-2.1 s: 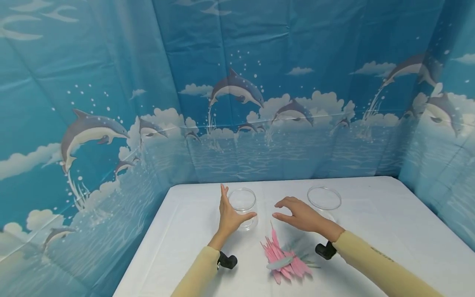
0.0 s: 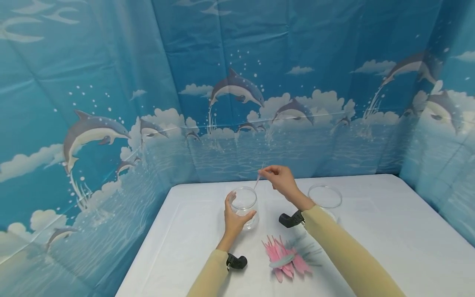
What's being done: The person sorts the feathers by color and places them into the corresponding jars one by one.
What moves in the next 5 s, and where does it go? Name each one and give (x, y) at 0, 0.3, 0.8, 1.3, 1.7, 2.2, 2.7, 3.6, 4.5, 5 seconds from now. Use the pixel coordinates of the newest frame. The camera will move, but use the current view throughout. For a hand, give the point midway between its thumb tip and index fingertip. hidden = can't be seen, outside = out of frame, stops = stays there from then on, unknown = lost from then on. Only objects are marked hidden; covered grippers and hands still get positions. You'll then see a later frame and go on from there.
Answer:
pink feather: (257, 182) (248, 190) (247, 219) (247, 219) (247, 219) (247, 219) (247, 219) (247, 219) hidden hidden
pink feather: hidden hidden hidden hidden hidden hidden (283, 254) (275, 220) (246, 208) (246, 208)
gray-blue feather: (283, 262) (283, 262) (283, 262) (283, 262) (281, 263) (277, 269) (274, 269) (271, 266) stops
right hand: (267, 173) (256, 181) (265, 190) (288, 233) (288, 238) (287, 241) (287, 239) (282, 193) (264, 184) (283, 236)

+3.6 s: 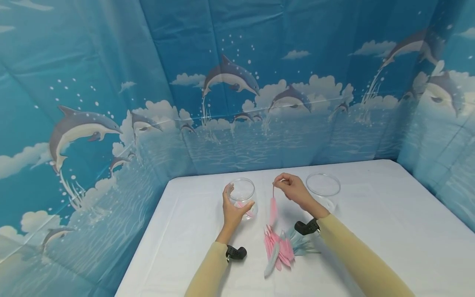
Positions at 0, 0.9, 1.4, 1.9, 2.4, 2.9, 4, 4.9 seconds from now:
pink feather: (274, 210) (244, 199) (244, 199) (244, 199) (244, 199) (244, 199) hidden hidden
pink feather: hidden hidden hidden hidden (282, 245) (281, 237) (244, 195) hidden
gray-blue feather: (272, 259) (272, 259) (272, 259) (269, 256) (279, 247) (297, 262) stops
right hand: (280, 183) (262, 175) (282, 225) (280, 231) (280, 230) (279, 219) (257, 174) (278, 229)

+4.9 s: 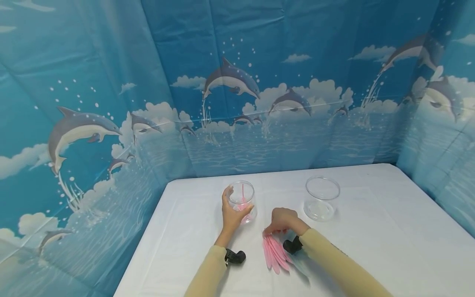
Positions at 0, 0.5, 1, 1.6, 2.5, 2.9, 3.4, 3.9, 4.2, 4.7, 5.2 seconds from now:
pink feather: hidden (278, 249) (278, 247) (271, 220) (248, 192) (245, 209) hidden hidden hidden hidden hidden
pink feather: hidden hidden hidden hidden hidden hidden hidden (276, 250) (276, 249) (273, 238) (259, 204)
right hand: (278, 232) (278, 234) (279, 232) (276, 203) (258, 174) (266, 191) (275, 228) (275, 234) (276, 232) (275, 220) (272, 184)

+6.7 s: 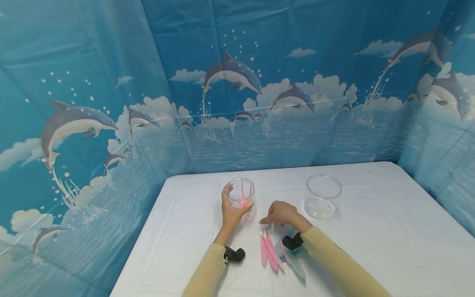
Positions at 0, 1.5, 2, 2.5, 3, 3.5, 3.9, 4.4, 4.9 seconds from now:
pink feather: (264, 252) (263, 211) (250, 184) (247, 199) (246, 204) hidden hidden hidden hidden
pink feather: hidden (266, 247) (266, 247) (266, 247) (266, 247) (269, 250) (269, 244) (257, 211) (247, 180)
right hand: (273, 223) (272, 188) (267, 166) (259, 183) (272, 223) (272, 235) (274, 227) (265, 196) (259, 171)

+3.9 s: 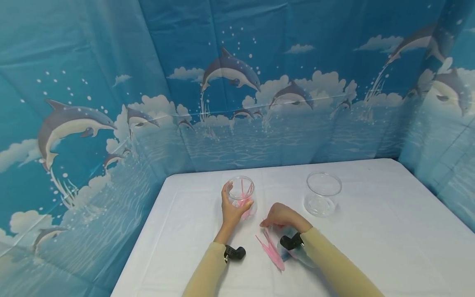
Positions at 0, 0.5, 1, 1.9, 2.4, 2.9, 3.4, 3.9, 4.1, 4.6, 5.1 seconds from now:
pink feather: (269, 242) (257, 209) (246, 179) (245, 203) hidden hidden hidden hidden hidden hidden hidden
pink feather: (275, 255) (275, 255) (275, 255) (275, 255) (275, 255) (276, 256) (276, 254) (276, 245) (272, 235) (248, 191) (246, 186)
right hand: (275, 224) (265, 194) (258, 170) (268, 204) (271, 234) (273, 234) (274, 240) (275, 232) (270, 215) (262, 171) (259, 169)

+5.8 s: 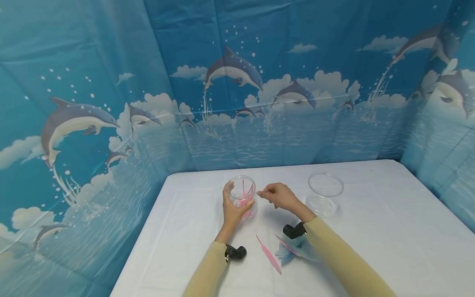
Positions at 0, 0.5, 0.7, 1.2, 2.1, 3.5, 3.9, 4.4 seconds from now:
pink feather: (288, 247) (288, 247) (289, 248) (289, 249) (288, 248) (254, 183) (247, 184) (247, 197)
right hand: (268, 197) (284, 231) (285, 233) (287, 234) (285, 225) (267, 171) (257, 172) (259, 184)

